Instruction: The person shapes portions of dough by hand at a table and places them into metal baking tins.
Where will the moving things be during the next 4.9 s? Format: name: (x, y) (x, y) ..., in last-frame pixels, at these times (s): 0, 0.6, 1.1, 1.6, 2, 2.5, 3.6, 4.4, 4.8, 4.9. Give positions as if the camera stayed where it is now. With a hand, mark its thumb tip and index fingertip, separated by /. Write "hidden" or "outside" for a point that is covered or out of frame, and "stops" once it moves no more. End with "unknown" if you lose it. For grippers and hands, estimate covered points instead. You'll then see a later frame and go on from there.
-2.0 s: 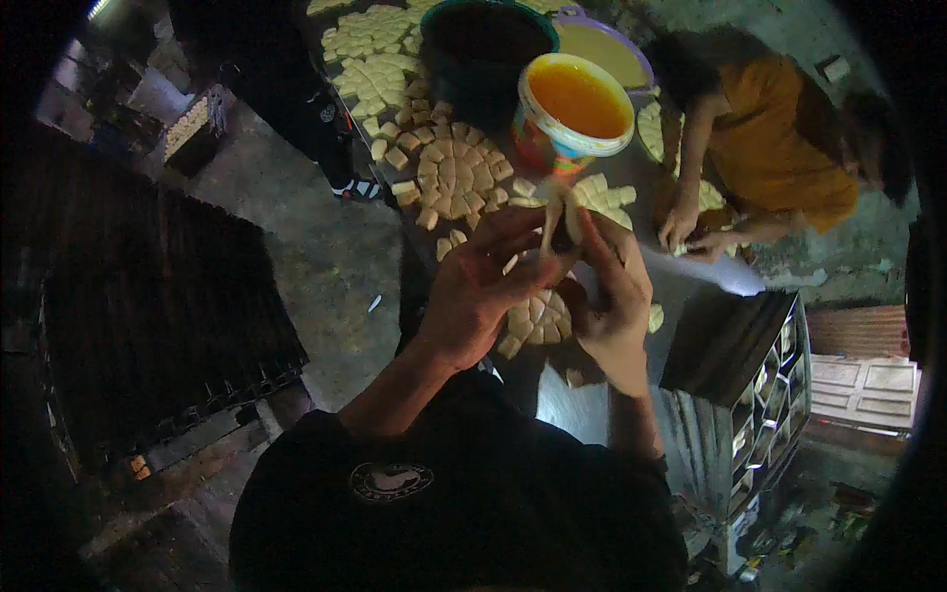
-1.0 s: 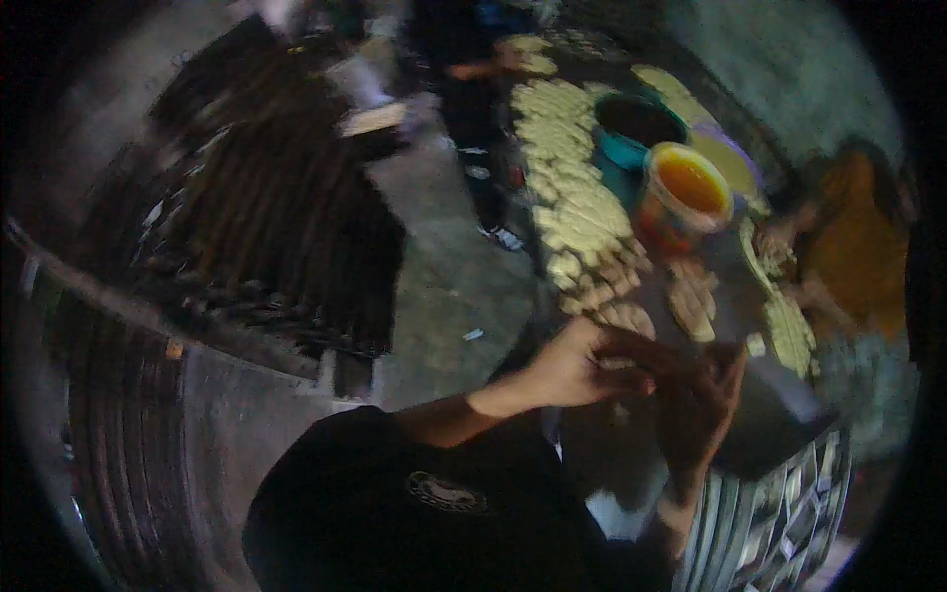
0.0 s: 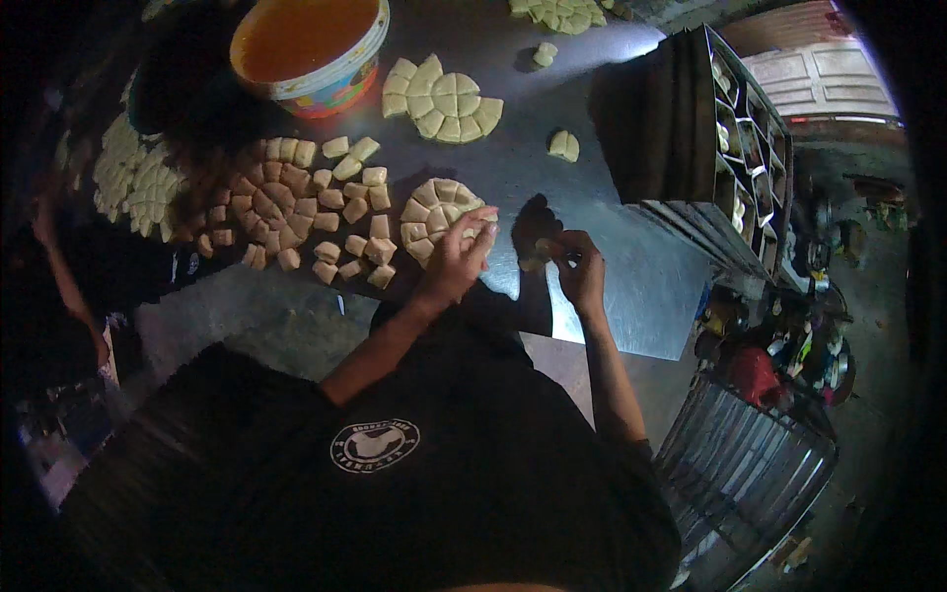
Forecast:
dough piece with pale filling: hidden (445, 263) (556, 274) (617, 315) (364, 176) outside (308, 123) (649, 283) (559, 312) (543, 301)
left hand: (493, 231)/(494, 214) (430, 242)/(436, 233) (544, 284)/(534, 266) (618, 401)/(640, 346) (413, 215)/(341, 153) (245, 177)/(245, 161) (243, 192)/(280, 129) (664, 286)/(666, 257) (566, 296)/(561, 281) (545, 301)/(547, 284)
right hand: (549, 255)/(553, 244) (457, 310)/(441, 300) (574, 290)/(573, 271) (616, 334)/(615, 231) (374, 165)/(342, 94) outside (317, 91)/(298, 44) (663, 318)/(680, 311) (582, 321)/(587, 316) (562, 305)/(570, 295)

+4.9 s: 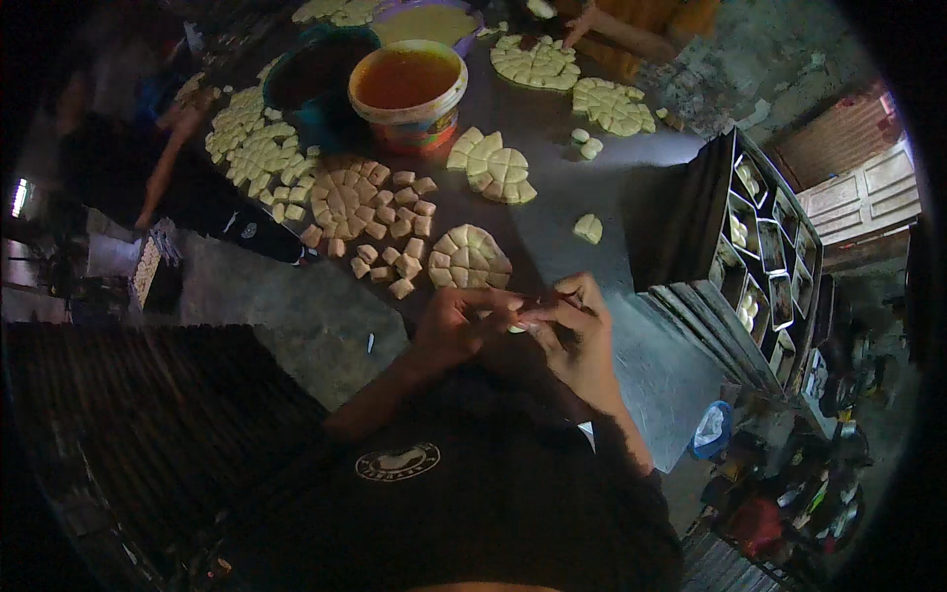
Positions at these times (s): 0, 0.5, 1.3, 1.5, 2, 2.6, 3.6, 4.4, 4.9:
dough piece with pale filling: (518, 323) (487, 286) (548, 336) stops
dough piece with dark filling: (593, 231) (593, 231) (593, 231) (591, 227) (587, 287) (598, 268) (318, 94) (280, 134) (424, 181)
left hand: (515, 315)/(523, 306) (478, 275)/(495, 278) (506, 316)/(504, 308) (524, 306)/(519, 295) (559, 279)/(560, 268) (585, 261)/(582, 251) (325, 147)/(325, 144) (239, 157)/(265, 142) (390, 198)/(401, 162)
right hand: (529, 322)/(534, 307) (474, 304)/(494, 271) (571, 333)/(576, 325) (594, 245)/(599, 234) (605, 292)/(605, 279) (595, 272)/(604, 250) (322, 94)/(311, 87) (271, 123)/(262, 109) (421, 210)/(415, 190)

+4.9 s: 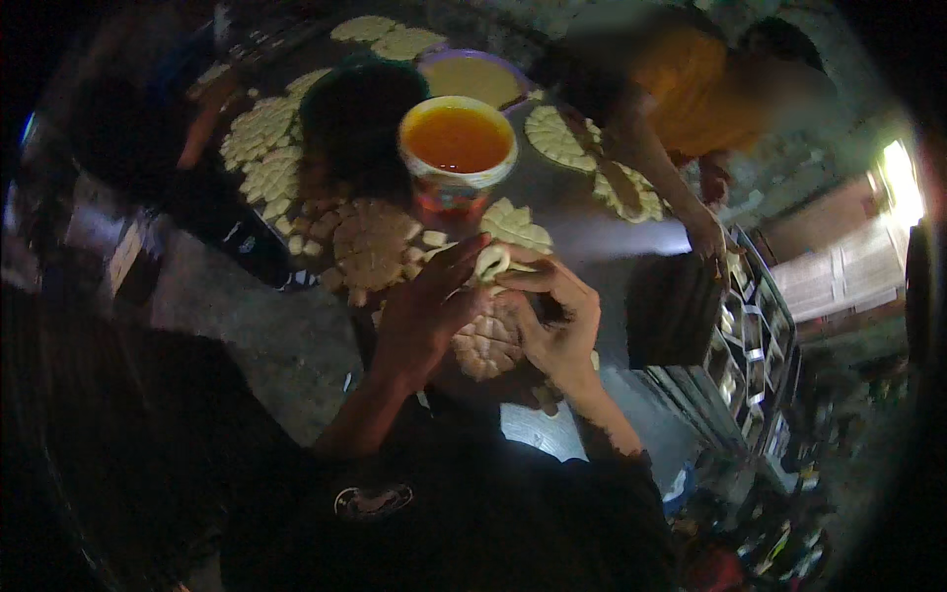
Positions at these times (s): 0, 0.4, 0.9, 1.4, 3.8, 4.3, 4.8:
dough piece with dark filling: (493, 263) (596, 372) (614, 414) (561, 402) (582, 399) stops
left hand: (480, 285)/(484, 246) (591, 348)/(597, 351) (607, 404)/(623, 381) (540, 379)/(547, 379) unknown
right hand: (497, 298)/(501, 280) (610, 407)/(617, 390) (629, 412)/(646, 397) (549, 405)/(576, 379) (606, 477)/(606, 464) (591, 440)/(594, 427) (591, 380)/(599, 361)

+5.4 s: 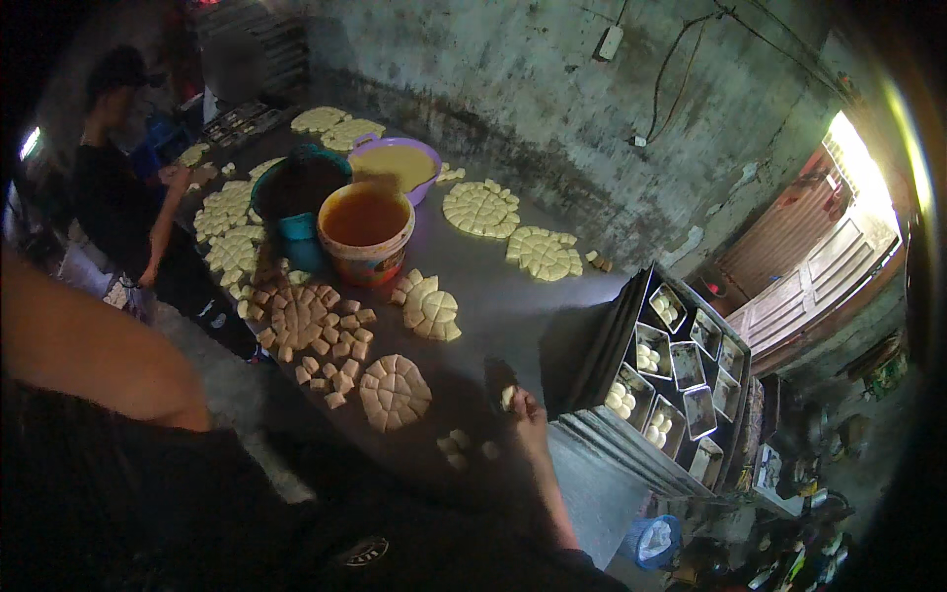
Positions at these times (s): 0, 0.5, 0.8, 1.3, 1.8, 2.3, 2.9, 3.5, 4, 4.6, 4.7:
dough piece with orange filling: (509, 397) (481, 436) (421, 448) (366, 232) (355, 230) (382, 225) (414, 359) (435, 372) (441, 435) (463, 439) (463, 434)
right hand: (510, 401)/(511, 392) (478, 415)/(482, 382) (436, 443)/(453, 377) (362, 242)/(361, 233) (359, 236)/(366, 232) (374, 213)/(373, 217) (438, 348)/(432, 316) (451, 400)/(445, 375) (465, 451)/(446, 437) (477, 456)/(476, 418) (481, 451)/(485, 412)

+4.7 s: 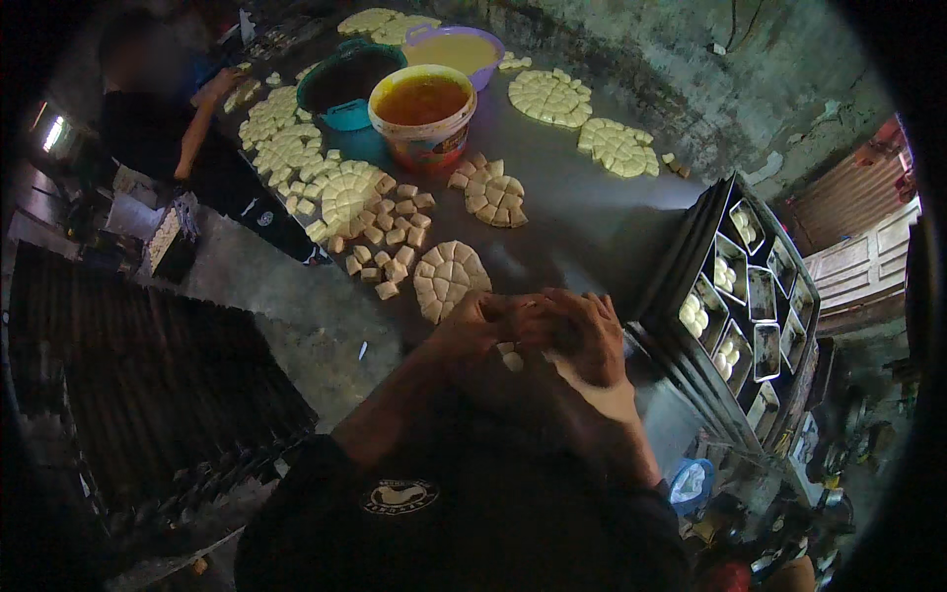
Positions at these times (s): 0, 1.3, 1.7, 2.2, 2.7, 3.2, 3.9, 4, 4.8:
bunch of filled dough balls: hidden (516, 342) (680, 299) (751, 294) (757, 300) stops
dough piece with orange filling: hidden hidden hidden hidden (512, 217) (502, 232) (453, 268) (443, 250) (411, 111)
left hand: (530, 311)/(545, 311) (465, 321)/(463, 324) (450, 321)/(451, 324) (448, 317)/(450, 320) (449, 331)/(452, 329) (457, 328)/(457, 317) (475, 281)/(489, 247) (471, 255)/(475, 221) (431, 297)/(429, 284)
right hand: (540, 352)/(548, 304) (549, 396)/(527, 391) (724, 280)/(674, 276) (756, 283)/(755, 280) (540, 238)/(534, 221) (505, 233)/(502, 229) (464, 267)/(470, 190) (464, 241)/(465, 172) (422, 121)/(414, 118)

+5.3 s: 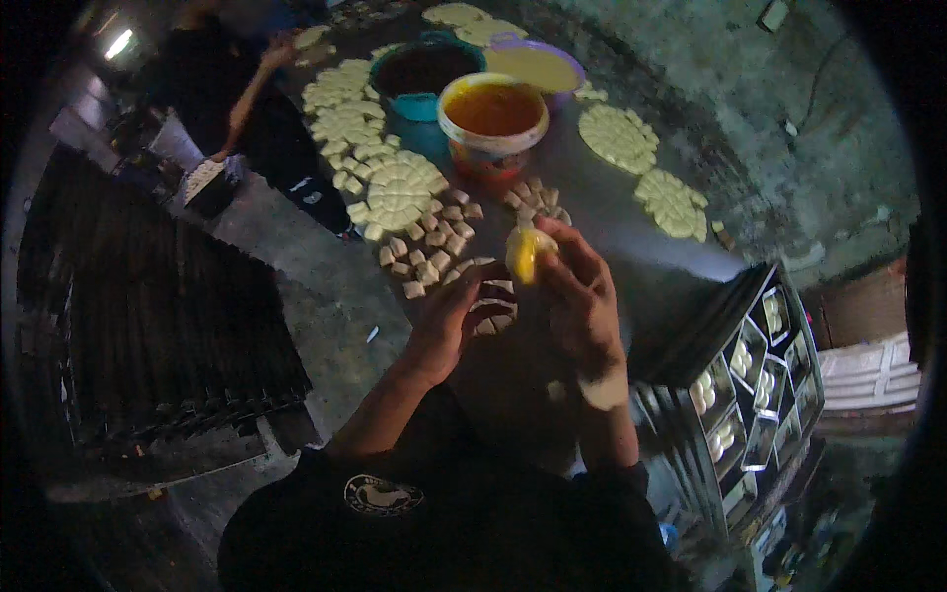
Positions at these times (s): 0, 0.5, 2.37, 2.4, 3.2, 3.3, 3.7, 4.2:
dough piece with orange filling: (527, 253) (584, 318) (560, 408) (566, 406) (568, 384) stops
pale dough wedge: hidden hidden hidden hidden (545, 245) (540, 245) (520, 304) (467, 352)
left hand: (475, 277)/(499, 270) (562, 325)/(581, 307) (562, 397)/(563, 381) (556, 392)/(556, 381) (515, 370)/(515, 353) (511, 363)/(514, 343) (500, 314)/(506, 292) (479, 400)/(510, 336)
right hand: (550, 241)/(538, 219) (587, 357)/(604, 312) (556, 409)/(567, 394) (560, 403)/(571, 391) (552, 265)/(548, 251) (550, 256)/(543, 244) (523, 310)/(528, 290) (484, 337)/(507, 266)

